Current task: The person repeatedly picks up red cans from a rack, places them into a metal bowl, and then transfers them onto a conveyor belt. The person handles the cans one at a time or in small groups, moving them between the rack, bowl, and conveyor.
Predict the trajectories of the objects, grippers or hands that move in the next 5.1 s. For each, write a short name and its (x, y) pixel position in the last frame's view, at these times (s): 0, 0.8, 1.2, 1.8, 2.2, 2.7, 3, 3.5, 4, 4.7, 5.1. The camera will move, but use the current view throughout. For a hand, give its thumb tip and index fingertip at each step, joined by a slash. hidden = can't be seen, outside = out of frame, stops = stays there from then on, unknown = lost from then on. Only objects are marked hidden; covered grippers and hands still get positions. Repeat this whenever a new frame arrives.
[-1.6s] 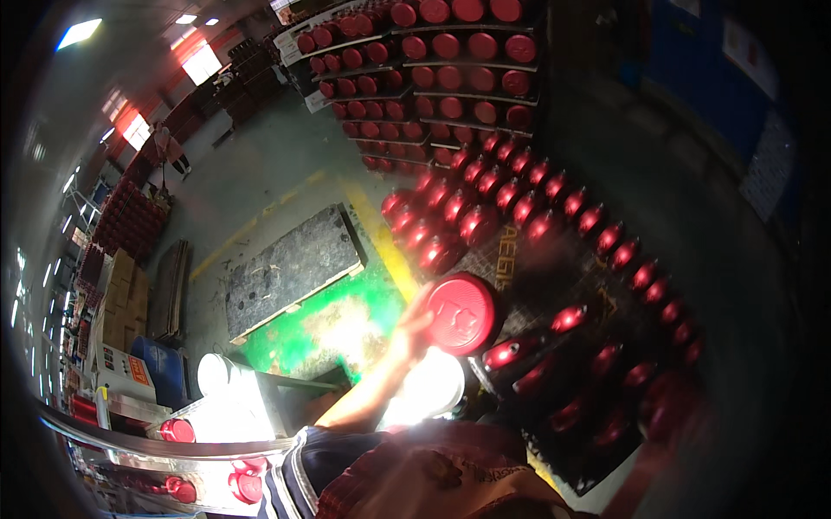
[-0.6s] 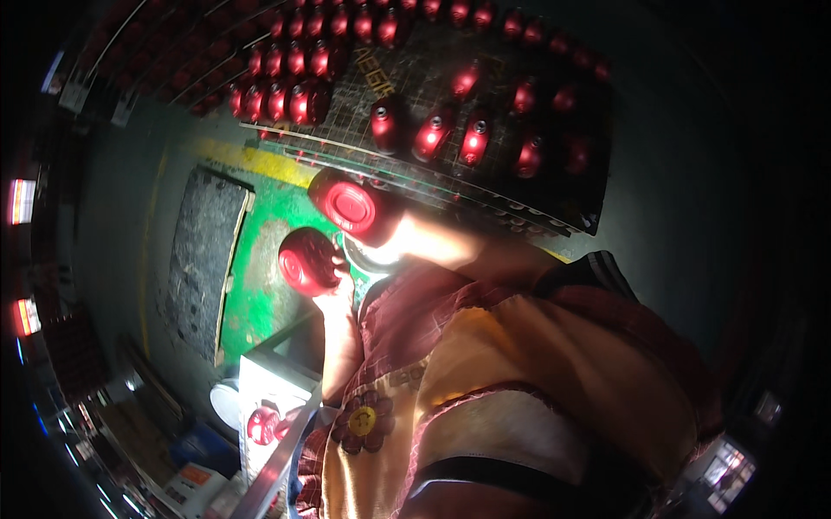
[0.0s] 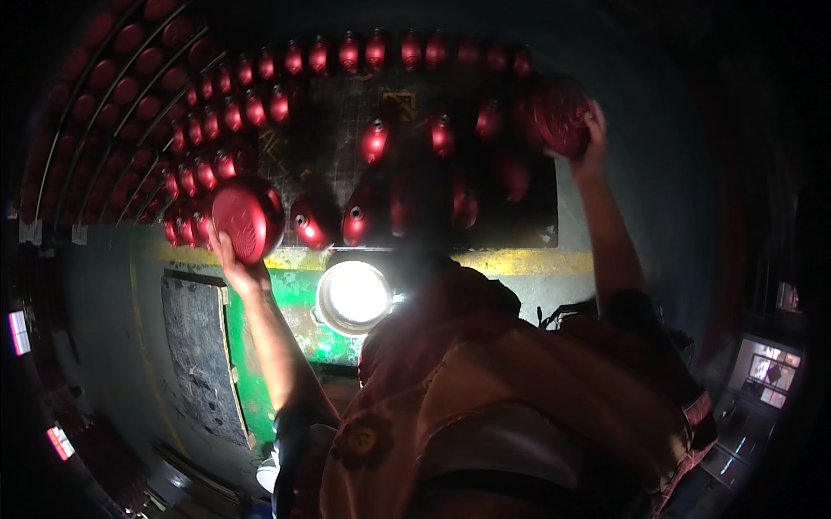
round red flask bottle: (247, 218) (333, 155) stops
round red flask bottle: (556, 117) (534, 130) hidden hidden hidden hidden hidden hidden hidden hidden hidden
round red flask bottle: (279, 104) (279, 104) (279, 104) (279, 111) (264, 223) (321, 344) (314, 359) (311, 370) (239, 211) hidden hidden
round red flask bottle: (521, 61) (521, 61) (506, 68) (551, 74) (488, 132) (339, 284) (320, 326) (336, 345) (581, 107) hidden hidden
left hand: (221, 238)/(213, 220) (316, 150)/(309, 131) (300, 119)/(290, 115) (289, 115)/(271, 97) (233, 245)/(218, 231) (306, 358)/(310, 338) (300, 370)/(307, 344) (303, 373)/(309, 352) (218, 215)/(203, 206) (307, 157)/(296, 142) (293, 134)/(276, 117)
right hand: (589, 116)/(587, 101) (536, 139)/(537, 112) (513, 74)/(511, 58) (552, 64)/(560, 48) (580, 87)/(568, 55) (345, 263)/(328, 278) (320, 299)/(309, 324) (329, 339)/(311, 340) (609, 103)/(604, 87) (534, 79)/(540, 65) (526, 98)/(525, 74)

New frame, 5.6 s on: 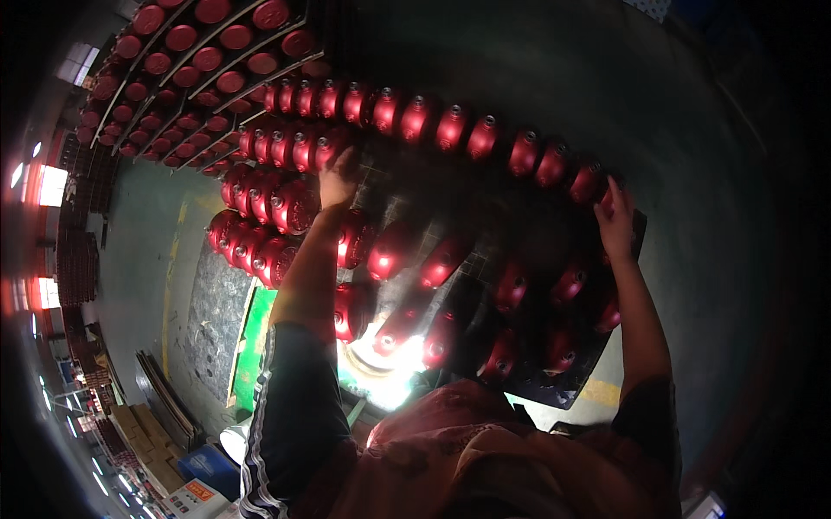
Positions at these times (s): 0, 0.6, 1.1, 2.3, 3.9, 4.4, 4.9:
round red flask bottle: (334, 147) (341, 153) (335, 153) (285, 428) outside outside outside
round red flask bottle: (587, 183) (594, 175) (617, 189) (293, 444) (365, 517) outside outside
left hand: (360, 169)/(350, 146) (334, 156)/(320, 141) (350, 169)/(339, 135) (282, 410)/(293, 391) outside/(359, 513) outside outside
right hand: (598, 207)/(611, 179) (598, 191)/(611, 171) (632, 186)/(645, 166) (303, 392)/(285, 388) (358, 476)/(358, 487) outside outside

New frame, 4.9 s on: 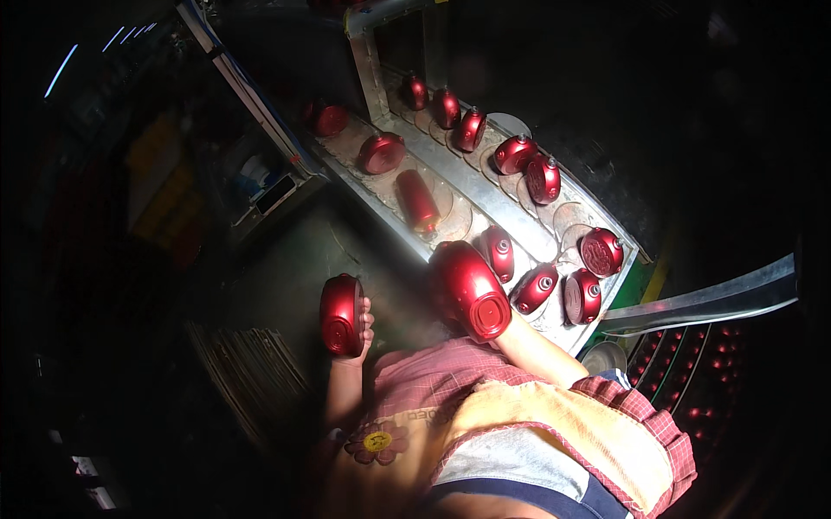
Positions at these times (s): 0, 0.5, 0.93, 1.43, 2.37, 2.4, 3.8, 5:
round red flask bottle: (341, 314) (319, 147) (385, 132) (455, 193) stops
round red flask bottle: (470, 291) (560, 299) (547, 369) (546, 358) (541, 294) (543, 294) (551, 191) (551, 191)
tall red bottle with gold print: (417, 202) (417, 202) (417, 202) (484, 259) (424, 147) (420, 146) (528, 222) (626, 443)
left hand: (327, 310)/(354, 291) (309, 157)/(301, 146) (392, 160)/(393, 140) (466, 285)/(510, 271) (410, 162)/(448, 161) (403, 159)/(441, 157) (493, 167)/(515, 168) (594, 350)/(610, 338)
right hand: (470, 261)/(444, 259) (525, 225)/(506, 215) (538, 292)/(529, 274) (578, 346)/(571, 324) (532, 290)/(547, 277) (532, 291)/(545, 276) (529, 298)/(546, 260) (595, 473)/(638, 445)

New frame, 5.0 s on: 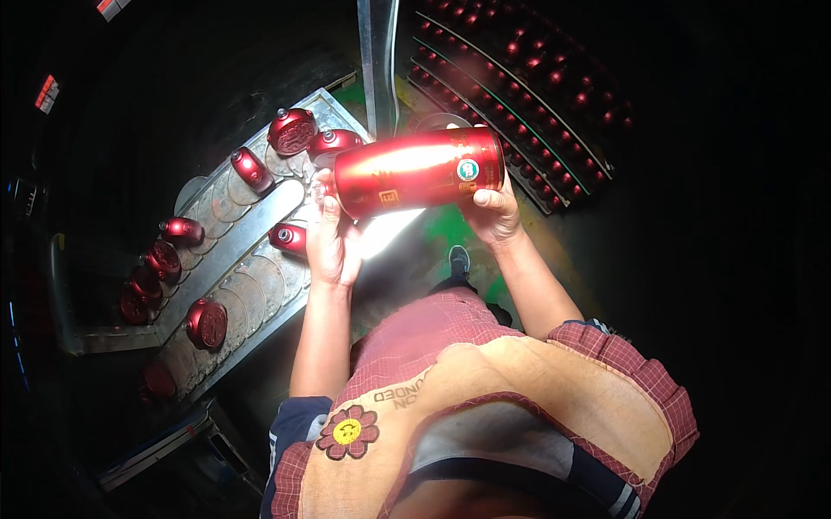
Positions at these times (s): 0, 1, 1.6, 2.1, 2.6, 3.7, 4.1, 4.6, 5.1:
tall red bottle with gold print: (415, 170) (562, 74) (567, 75) (581, 84) (574, 83) (503, 42) (462, 32) (391, 15) (334, 25)
left hand: (325, 195)/(327, 169) (510, 43)/(515, 47) (519, 45)/(523, 45) (542, 59)/(543, 57) (533, 62)/(537, 63) (474, 50)/(473, 49) (441, 47)/(438, 47) (387, 30)/(382, 35) (328, 43)/(324, 48)
right hand: (478, 195)/(468, 131) (609, 87)/(594, 80) (608, 94)/(596, 85) (616, 98)/(608, 91) (612, 93)/(599, 89) (526, 30)/(516, 31) (474, 14)/(463, 17) (395, 0)/(383, 8) (334, 7)/(326, 17)

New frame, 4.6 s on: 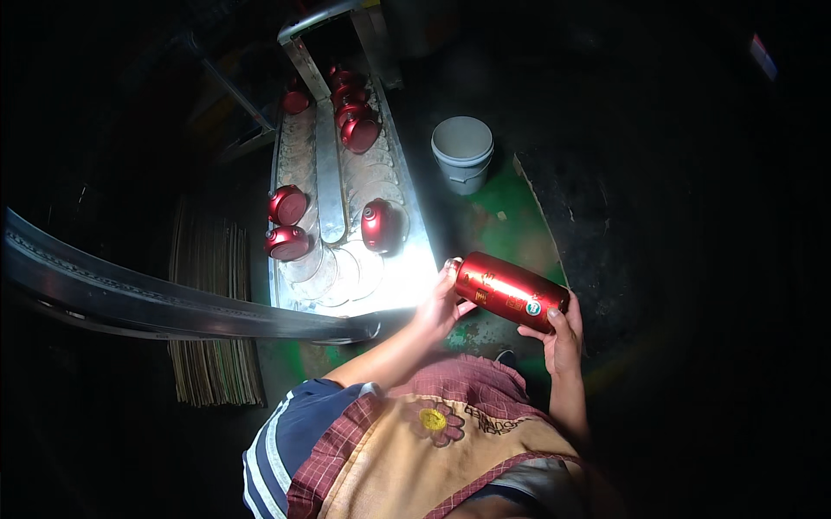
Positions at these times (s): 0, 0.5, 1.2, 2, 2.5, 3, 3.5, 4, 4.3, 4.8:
tall red bottle with gold print: (512, 292) (519, 170) (549, 45) outside outside outside outside outside outside outside
left hand: (453, 269)/(462, 264) (463, 173)/(471, 171) (505, 61)/(519, 67) (485, 7)/(496, 9) outside outside outside outside outside/(489, 2) outside
right hand: (550, 309)/(553, 285) (555, 179)/(552, 172) (573, 48)/(571, 51) outside outside outside outside outside outside outside

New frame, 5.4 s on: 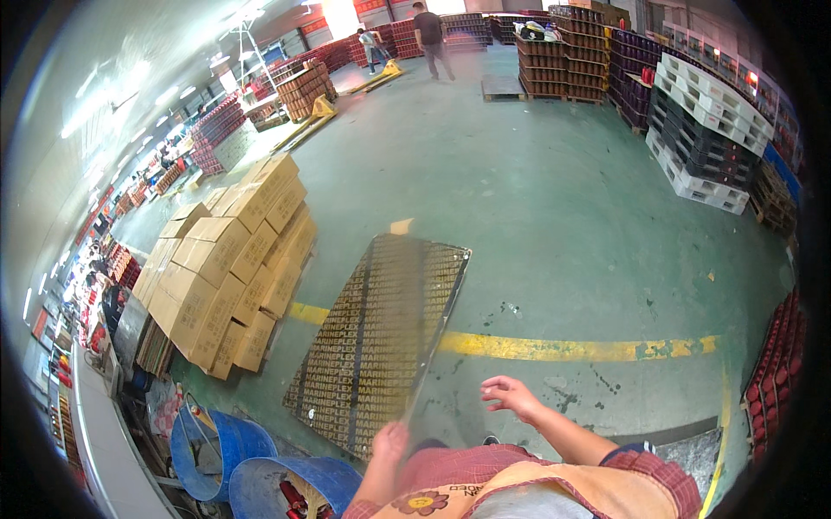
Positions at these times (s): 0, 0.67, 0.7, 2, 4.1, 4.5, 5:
left hand: (389, 423)/(396, 421) (539, 317)/(541, 322) (542, 313)/(544, 318) (588, 462)/(587, 463) unknown
right hand: (486, 392)/(483, 387) (612, 394)/(612, 393) (612, 395)/(612, 395) outside unknown

